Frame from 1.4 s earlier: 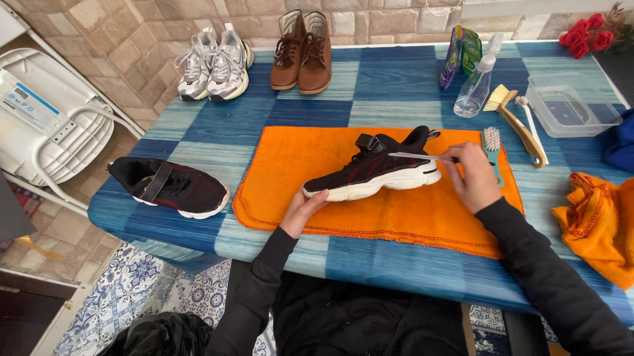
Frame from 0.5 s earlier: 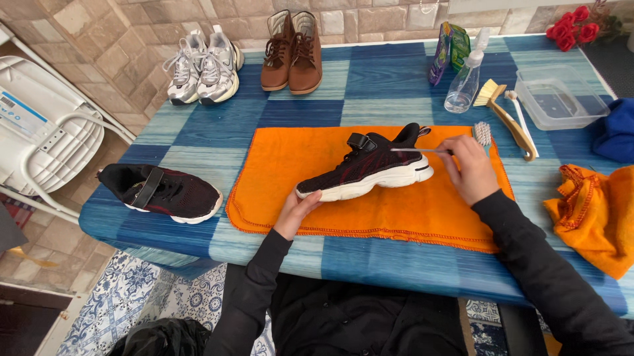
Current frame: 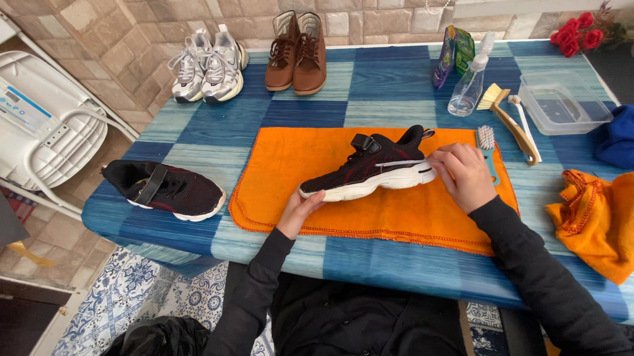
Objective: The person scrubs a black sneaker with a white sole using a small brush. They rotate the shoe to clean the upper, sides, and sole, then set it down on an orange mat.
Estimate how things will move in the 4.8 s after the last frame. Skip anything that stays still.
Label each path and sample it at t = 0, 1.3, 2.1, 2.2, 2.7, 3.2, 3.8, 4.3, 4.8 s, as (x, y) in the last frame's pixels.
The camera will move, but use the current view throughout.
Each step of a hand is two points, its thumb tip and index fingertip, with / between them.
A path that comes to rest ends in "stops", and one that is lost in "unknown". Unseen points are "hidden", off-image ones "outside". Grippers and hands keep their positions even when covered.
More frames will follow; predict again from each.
slim white brush with dark handle: (418, 161) (422, 158) (397, 164) (375, 173) (420, 154) (388, 166) (426, 157) (406, 167) (420, 155)
right hand: (433, 162)/(434, 160) (448, 153)/(431, 152) (423, 161)/(407, 165) (399, 171)/(384, 173) (444, 150)/(429, 150) (414, 157)/(393, 160) (450, 153)/(437, 151) (431, 164)/(413, 161) (438, 162)/(427, 153)

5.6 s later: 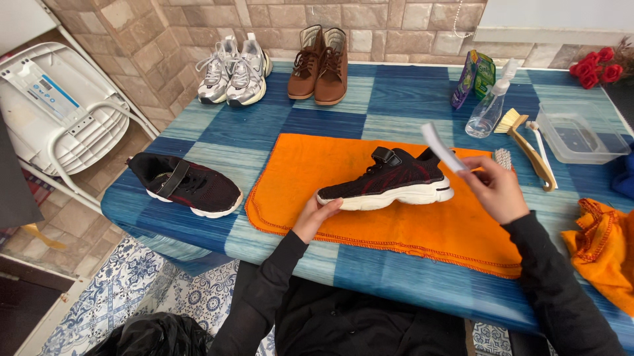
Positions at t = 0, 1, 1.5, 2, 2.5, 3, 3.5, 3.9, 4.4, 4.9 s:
slim white brush with dark handle: (454, 164) (442, 174) (444, 172) (446, 170) (449, 168) stops
right hand: (462, 174)/(459, 166) (451, 183)/(444, 171) (454, 180)/(447, 168) (455, 180)/(451, 173) (461, 179)/(455, 166) (464, 177)/(458, 164) stops

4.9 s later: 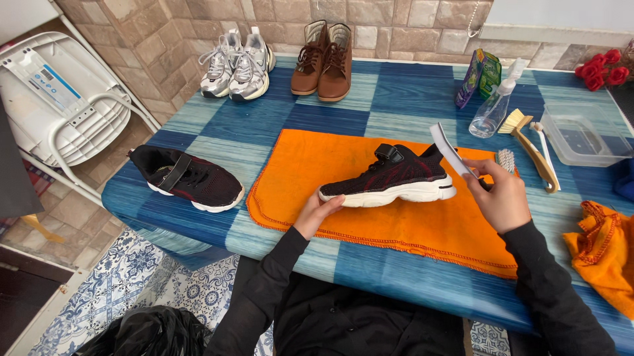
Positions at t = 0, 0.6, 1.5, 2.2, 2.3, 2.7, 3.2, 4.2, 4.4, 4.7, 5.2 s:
slim white brush with dark handle: (457, 163) (440, 171) (441, 169) (448, 167) (453, 163) (453, 163) (435, 176) (433, 173) (406, 180) (414, 179) (417, 179)
right hand: (469, 176)/(465, 163) (453, 182)/(447, 169) (449, 181)/(451, 172) (453, 179)/(459, 176) (460, 173)/(463, 172) (461, 174)/(462, 168) (456, 175)/(447, 173) (455, 172)/(444, 172) (428, 181)/(414, 174) (441, 178)/(424, 175) (444, 179)/(426, 174)

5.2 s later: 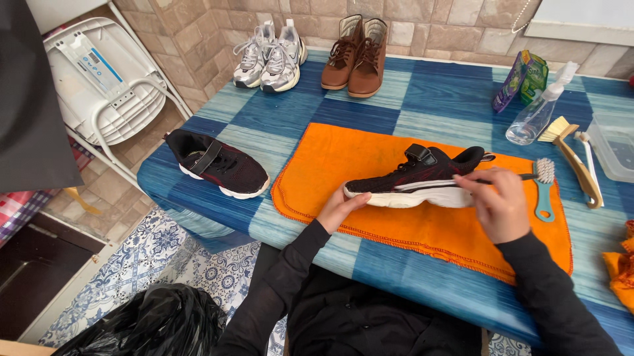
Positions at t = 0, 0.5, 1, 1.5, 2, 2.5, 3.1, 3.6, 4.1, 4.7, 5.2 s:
slim white brush with dark handle: (448, 182) (444, 182) (438, 186) (448, 187) (466, 185) (479, 182) (485, 174) (470, 175) (446, 177) (446, 179) (455, 176)
right hand: (477, 184)/(458, 177) (467, 183)/(455, 179) (460, 186)/(447, 186) (471, 189)/(458, 180) (490, 183)/(479, 181) (505, 182)/(489, 181) (510, 178)/(496, 174) (501, 179)/(484, 170) (472, 182)/(456, 176) (470, 181)/(454, 173) (482, 178)/(465, 170)

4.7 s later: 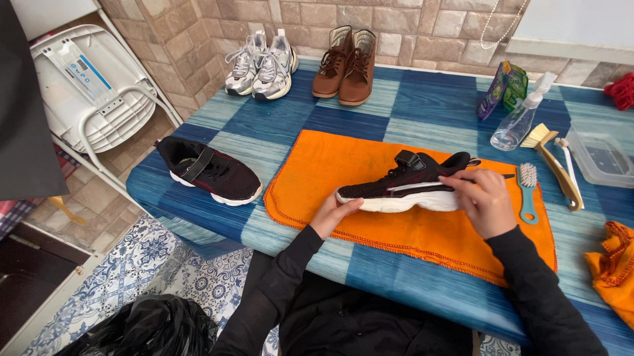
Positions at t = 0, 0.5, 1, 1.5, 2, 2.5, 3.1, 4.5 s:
slim white brush with dark handle: (436, 184) (445, 181) (457, 175) (467, 174) (474, 175) (472, 179) (470, 183) (471, 184)
right hand: (459, 186)/(444, 178) (471, 183)/(455, 176) (481, 175)/(469, 172) (493, 176)/(479, 172) (496, 175)/(483, 174) (486, 178)/(478, 177) stops

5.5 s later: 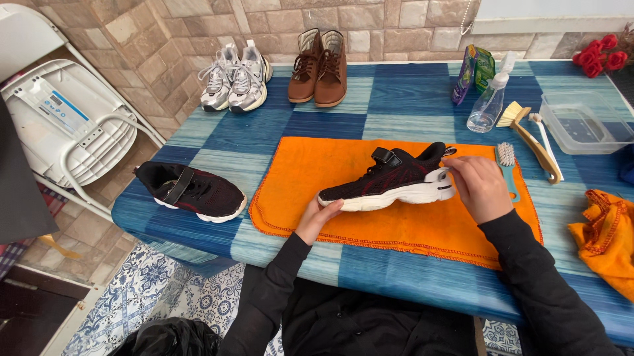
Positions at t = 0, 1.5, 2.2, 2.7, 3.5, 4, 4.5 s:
slim white brush with dark handle: (442, 172) (421, 176) (432, 168) (427, 172) (449, 161) (456, 156) (460, 162)
right hand: (454, 169)/(447, 164) (450, 179)/(429, 171) (454, 174)/(439, 164) (451, 180)/(434, 168) (470, 165)/(453, 154) (477, 160)/(461, 149) (473, 160)/(464, 156)

